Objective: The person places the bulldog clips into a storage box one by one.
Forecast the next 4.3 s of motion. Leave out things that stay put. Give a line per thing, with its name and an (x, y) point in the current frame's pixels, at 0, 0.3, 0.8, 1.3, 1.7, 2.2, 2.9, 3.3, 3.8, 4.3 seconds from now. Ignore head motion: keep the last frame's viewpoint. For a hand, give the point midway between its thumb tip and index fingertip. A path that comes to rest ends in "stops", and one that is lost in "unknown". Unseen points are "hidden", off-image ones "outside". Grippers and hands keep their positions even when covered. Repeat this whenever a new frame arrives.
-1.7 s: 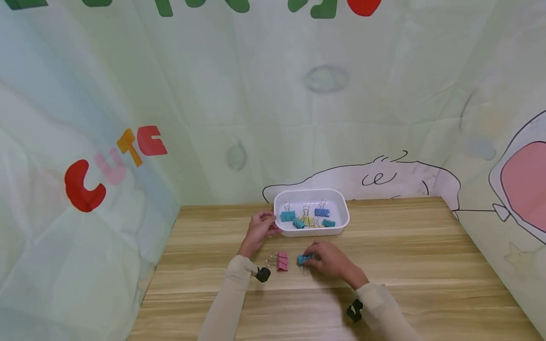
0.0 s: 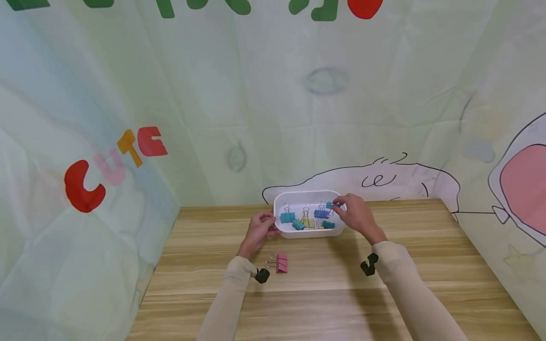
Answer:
pink bulldog clip: (282, 262) (282, 262) (282, 262) (282, 262) (282, 262) (281, 261) (280, 260) (281, 262) (291, 255) (308, 224)
right hand: (321, 206) (323, 202) (320, 200) (301, 214) (284, 236) (270, 261) (272, 261) (272, 261) (285, 252) (301, 222)

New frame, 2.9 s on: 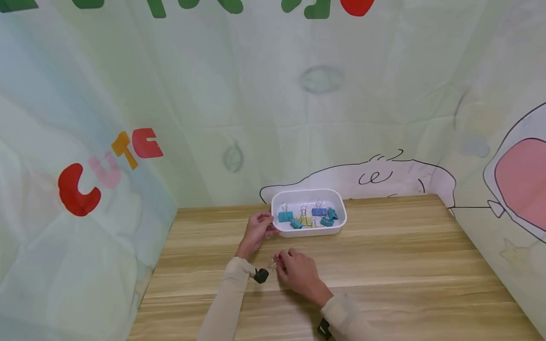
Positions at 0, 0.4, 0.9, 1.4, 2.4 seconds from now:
pink bulldog clip: (278, 260) (279, 261) (290, 254) (306, 223) (318, 207)
right hand: (270, 260) (270, 260) (283, 251) (298, 221) (308, 192)

